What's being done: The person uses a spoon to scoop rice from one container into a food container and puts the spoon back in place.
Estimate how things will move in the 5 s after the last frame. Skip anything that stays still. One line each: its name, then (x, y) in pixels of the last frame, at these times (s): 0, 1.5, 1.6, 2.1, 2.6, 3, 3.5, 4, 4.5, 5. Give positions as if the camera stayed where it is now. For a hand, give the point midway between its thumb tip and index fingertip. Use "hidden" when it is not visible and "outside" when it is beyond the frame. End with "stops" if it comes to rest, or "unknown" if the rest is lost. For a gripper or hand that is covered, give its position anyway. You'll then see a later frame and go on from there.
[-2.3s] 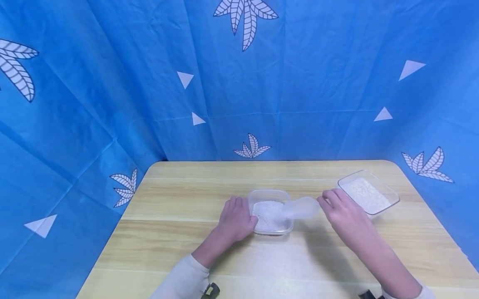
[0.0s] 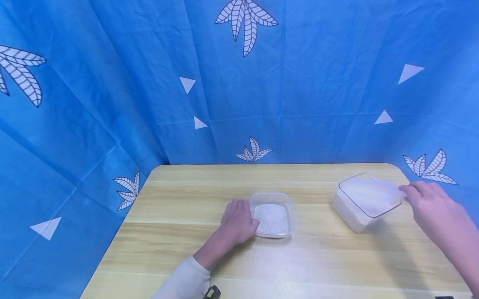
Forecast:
translucent plastic rice scoop: (382, 192) (380, 198) (378, 198) (375, 200) (373, 201) (375, 200) (378, 199) (377, 198) (366, 193) (350, 193)
right hand: (405, 194) (404, 197) (402, 197) (393, 197) (391, 200) (393, 201) (400, 203) (399, 203) (388, 197) (370, 198)

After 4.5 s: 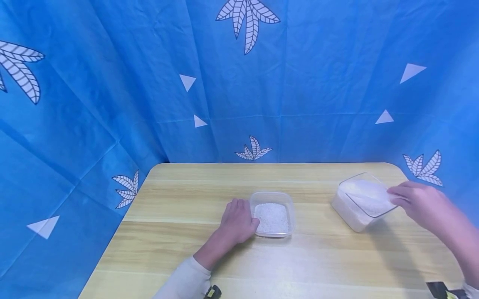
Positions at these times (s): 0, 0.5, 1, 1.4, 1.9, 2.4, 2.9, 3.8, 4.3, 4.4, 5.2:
translucent plastic rice scoop: (367, 192) (351, 192) (330, 198) (316, 201) (306, 203) (301, 203) (300, 203) (297, 204) (294, 205) stops
right hand: (389, 195) (371, 196) (347, 201) (333, 204) (322, 206) (317, 205) (316, 203) (313, 203) stops

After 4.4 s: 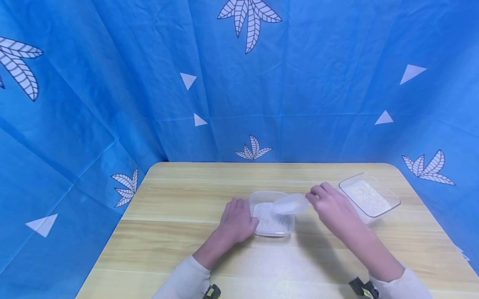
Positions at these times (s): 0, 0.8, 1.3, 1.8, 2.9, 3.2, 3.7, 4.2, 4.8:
translucent plastic rice scoop: (293, 203) (293, 204) (303, 203) (317, 202) (349, 193) (360, 193) (373, 193) (384, 193) (391, 194)
right hand: (311, 198) (313, 197) (325, 200) (331, 199) (371, 198) (384, 199) (393, 198) (407, 197) (422, 197)

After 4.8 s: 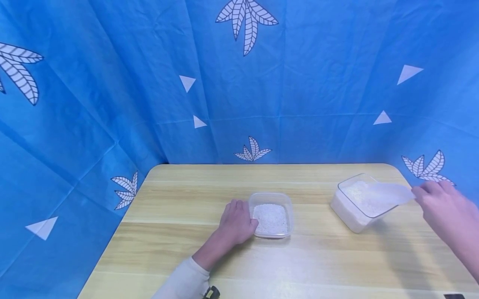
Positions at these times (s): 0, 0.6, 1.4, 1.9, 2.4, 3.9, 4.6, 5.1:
translucent plastic rice scoop: (390, 195) (389, 197) (377, 198) (375, 199) (376, 199) (375, 197) (376, 198) (369, 197)
right hand: (420, 198) (418, 198) (401, 199) (394, 199) (397, 201) (394, 200) (400, 204) (391, 202)

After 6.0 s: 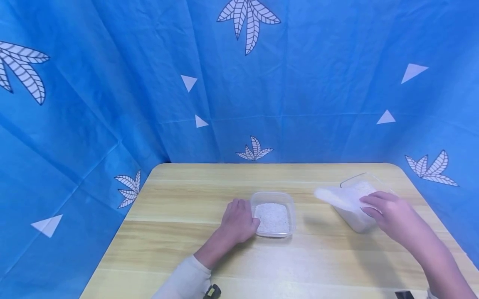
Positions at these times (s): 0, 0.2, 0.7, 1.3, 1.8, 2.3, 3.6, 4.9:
translucent plastic rice scoop: (342, 199) (333, 199) (323, 202) (309, 203) (301, 202) (296, 199) (288, 200) (290, 198)
right hand: (361, 206) (351, 206) (341, 206) (324, 205) (317, 204) (311, 201) (305, 194) (308, 191)

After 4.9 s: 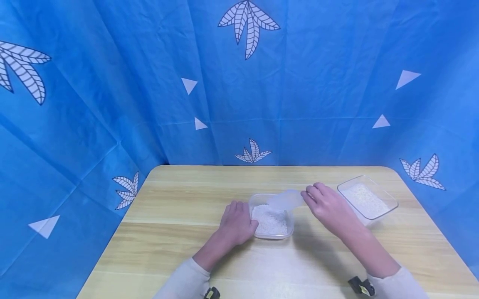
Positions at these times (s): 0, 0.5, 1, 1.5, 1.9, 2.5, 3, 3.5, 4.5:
translucent plastic rice scoop: (288, 200) (292, 198) (300, 197) (315, 194) (330, 194) (350, 191) (365, 192) (379, 193) (380, 201)
right hand: (306, 193) (312, 192) (321, 192) (339, 191) (355, 194) (374, 195) (388, 196) (409, 197) (405, 201)

